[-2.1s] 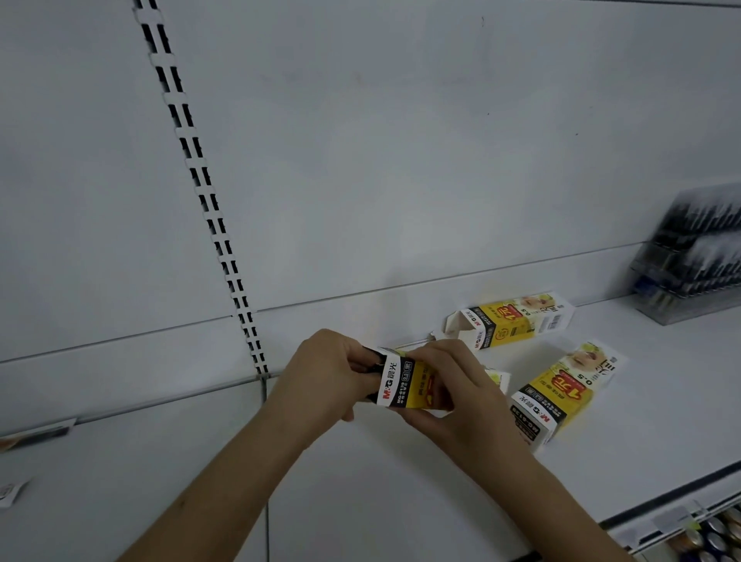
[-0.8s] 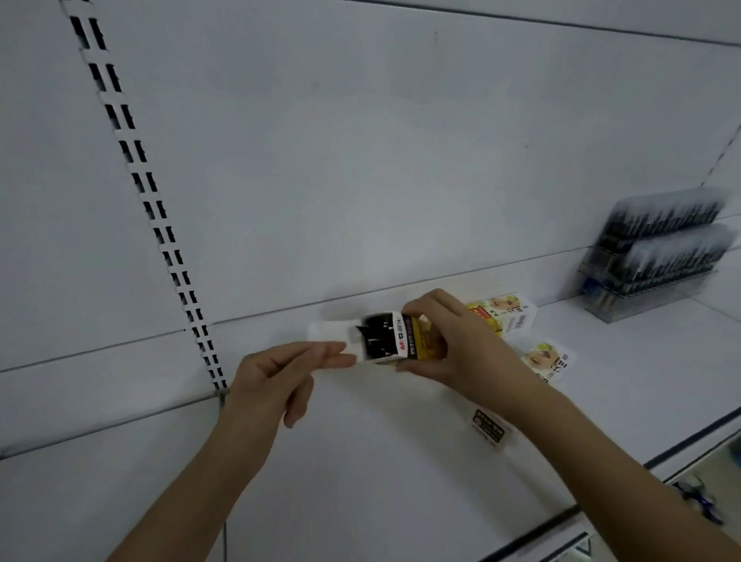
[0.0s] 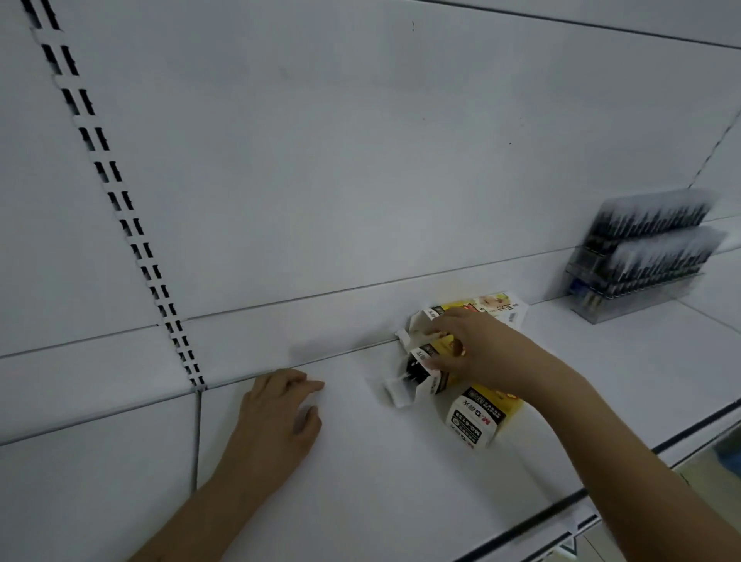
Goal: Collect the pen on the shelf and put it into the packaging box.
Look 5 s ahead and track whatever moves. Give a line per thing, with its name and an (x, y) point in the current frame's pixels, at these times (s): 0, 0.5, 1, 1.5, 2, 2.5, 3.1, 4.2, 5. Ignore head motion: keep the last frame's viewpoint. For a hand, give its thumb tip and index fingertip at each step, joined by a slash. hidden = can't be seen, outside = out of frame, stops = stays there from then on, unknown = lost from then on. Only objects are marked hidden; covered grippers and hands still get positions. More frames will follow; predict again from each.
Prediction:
left hand: (312, 410)/(320, 390) (174, 503)/(180, 463) outside outside outside outside outside outside outside
right hand: (422, 359)/(418, 332) (77, 350)/(81, 318) outside outside outside outside outside outside outside

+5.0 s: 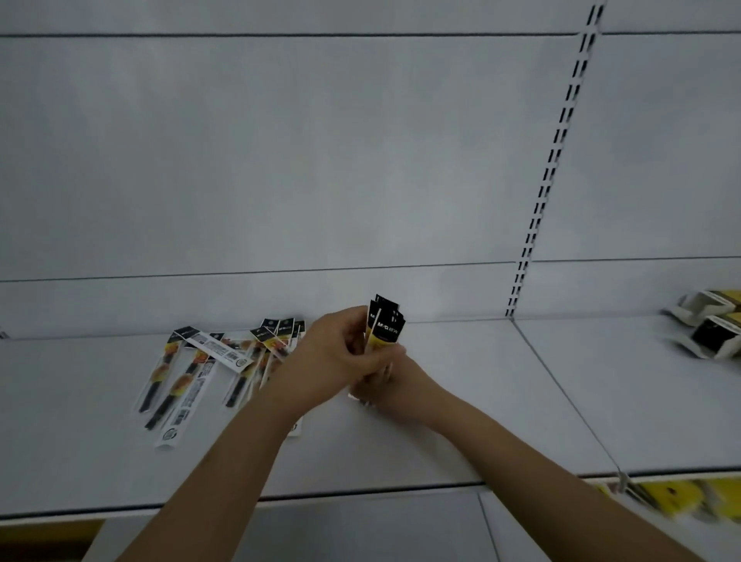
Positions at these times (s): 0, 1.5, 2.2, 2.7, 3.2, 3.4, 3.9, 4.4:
yellow pen packaging box: (716, 304) outside outside outside outside outside stops
bunch of packaged pens: (377, 342) (673, 287) (686, 272) (699, 264) (697, 270) (706, 266) (702, 271) (705, 278)
left hand: (405, 349)/(398, 329) (654, 278)/(657, 276) (656, 263)/(663, 258) (672, 255)/(671, 250) (684, 263)/(669, 259) (699, 263)/(681, 274) (680, 271)/(675, 265) (680, 280)/(678, 264)
right hand: (351, 384)/(349, 374) outside/(725, 294) (725, 322)/(700, 303) (736, 288)/(718, 256) (724, 293)/(705, 257) (707, 296)/(701, 260) (710, 293)/(710, 257) (710, 294)/(708, 260)

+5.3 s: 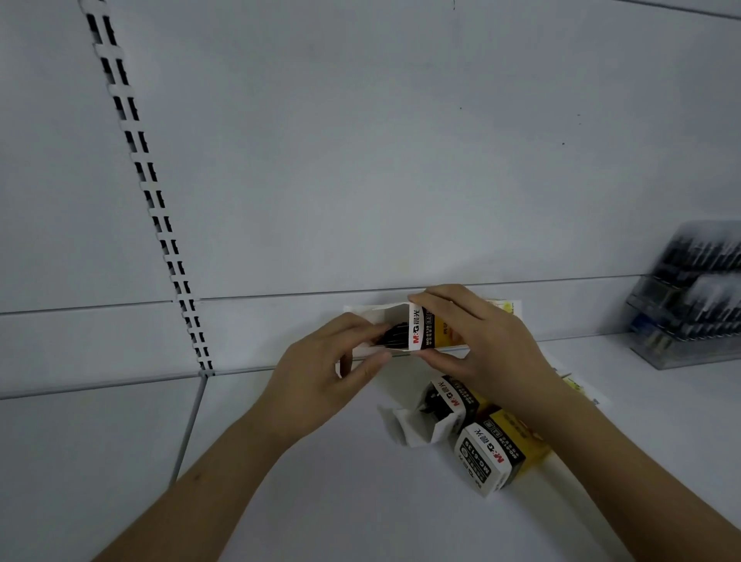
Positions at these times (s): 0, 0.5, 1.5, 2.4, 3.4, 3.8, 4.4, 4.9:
yellow pen packaging box: (446, 326) (448, 338) hidden hidden hidden hidden hidden (314, 400)
bunch of packaged pens: hidden hidden outside outside outside outside outside (51, 419)
left hand: (384, 349)/(396, 325) (370, 350)/(374, 348) outside outside outside outside outside (79, 408)/(108, 405)
right hand: (419, 346)/(412, 295) (427, 351)/(414, 314) outside outside outside outside outside (109, 459)/(140, 467)

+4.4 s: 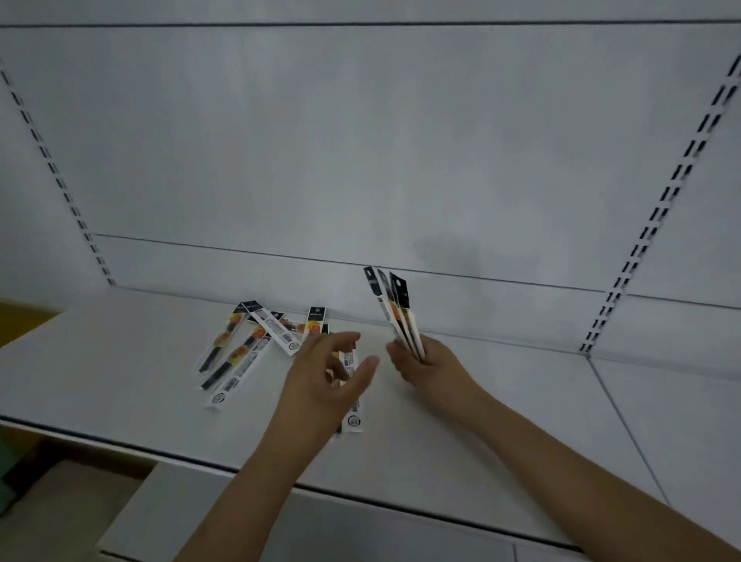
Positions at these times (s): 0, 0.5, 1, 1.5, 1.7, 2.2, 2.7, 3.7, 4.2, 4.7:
bunch of packaged pens: (399, 319) (644, 359) outside outside outside outside outside outside outside outside
left hand: (373, 357)/(365, 335) (687, 357)/(662, 360) outside outside outside outside outside outside outside outside
right hand: (386, 344)/(397, 367) (647, 397)/(667, 410) outside outside outside outside outside outside outside outside

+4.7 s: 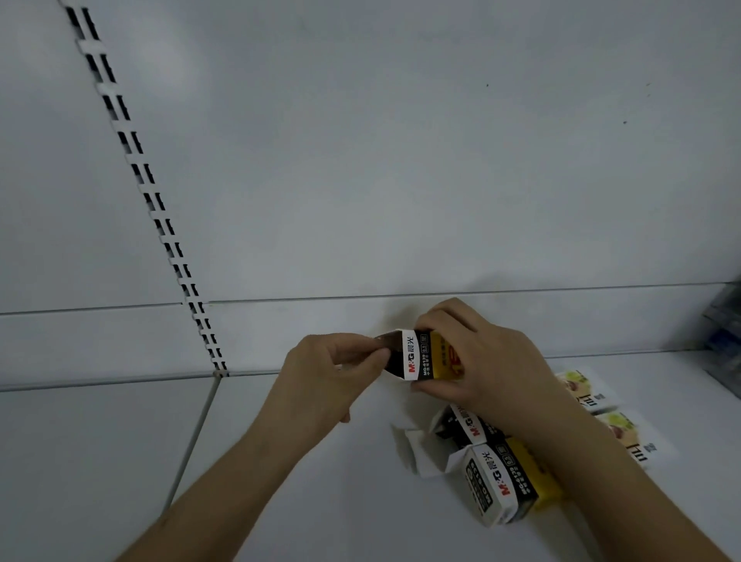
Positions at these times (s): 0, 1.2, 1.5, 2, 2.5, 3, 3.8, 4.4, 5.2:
left hand: (382, 345)/(393, 342) outside outside outside outside outside outside outside outside
right hand: (410, 387)/(414, 335) outside outside outside outside outside outside outside outside

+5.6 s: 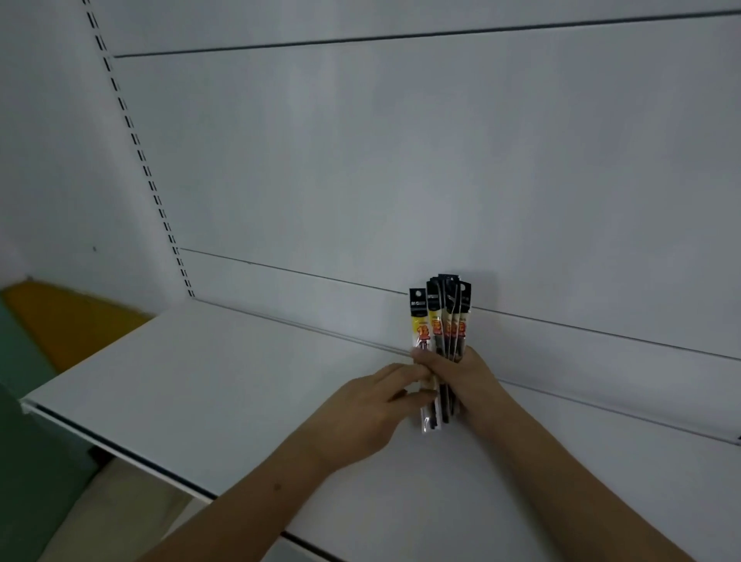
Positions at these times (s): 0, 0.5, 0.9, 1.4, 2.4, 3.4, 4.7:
bunch of packaged pens: (441, 348) (431, 355) (431, 362) (427, 362) (405, 360) (401, 357) (457, 387)
left hand: (399, 401)/(433, 388) (403, 366)/(396, 326) (407, 342)/(411, 337) (432, 352)/(433, 311) (410, 358)/(412, 336) (418, 369)/(414, 343) (460, 378)/(459, 378)
right hand: (409, 349)/(415, 358) (401, 375)/(408, 371) (395, 390)/(399, 382) (400, 413)/(385, 394) (370, 415)/(382, 394) (380, 396)/(380, 376) (497, 462)/(511, 386)

